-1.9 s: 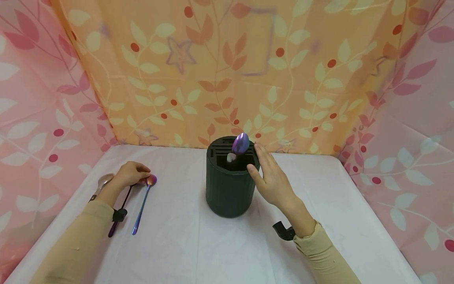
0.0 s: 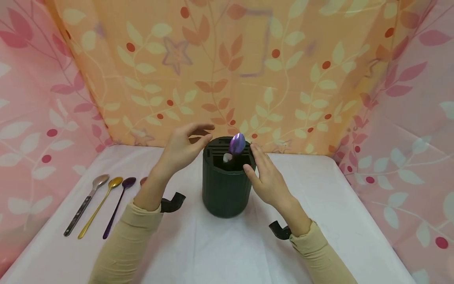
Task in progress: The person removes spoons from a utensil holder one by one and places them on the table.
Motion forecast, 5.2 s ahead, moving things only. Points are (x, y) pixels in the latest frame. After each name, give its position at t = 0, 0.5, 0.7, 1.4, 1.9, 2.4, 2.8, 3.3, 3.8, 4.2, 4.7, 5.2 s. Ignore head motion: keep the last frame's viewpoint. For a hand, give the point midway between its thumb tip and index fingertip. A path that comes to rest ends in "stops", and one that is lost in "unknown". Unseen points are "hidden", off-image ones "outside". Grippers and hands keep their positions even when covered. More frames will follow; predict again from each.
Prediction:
purple spoon with ornate handle: (233, 156) (235, 155) (234, 155) (234, 155) (231, 148) (220, 139) (208, 127) (189, 118) (163, 120) (159, 151) (161, 185) (160, 196)
left hand: (211, 133) (235, 137) (237, 137) (235, 135) (225, 123) (208, 109) (189, 98) (162, 90) (133, 93) (148, 123) (161, 155) (161, 168)

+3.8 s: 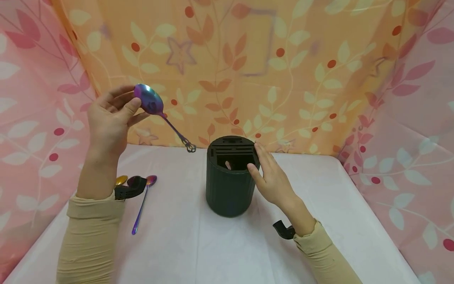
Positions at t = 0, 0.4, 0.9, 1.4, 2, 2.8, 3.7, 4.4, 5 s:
purple spoon with ornate handle: (167, 119) (163, 150) (165, 183) (164, 195) (164, 198) stops
left hand: (138, 92) (152, 123) (165, 154) (165, 167) (165, 173) (164, 176) (168, 144) (211, 153) (228, 165)

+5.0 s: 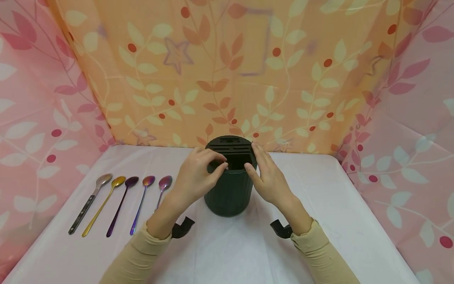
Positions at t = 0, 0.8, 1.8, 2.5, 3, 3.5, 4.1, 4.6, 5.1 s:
small spoon with pink handle: (226, 166) (235, 161) (228, 156) (195, 133) (163, 144) (171, 186) (176, 197) (178, 199) (180, 200)
left hand: (225, 165) (234, 159) (213, 138) (161, 115) (134, 121) (164, 154) (176, 169) (180, 173) (184, 176)

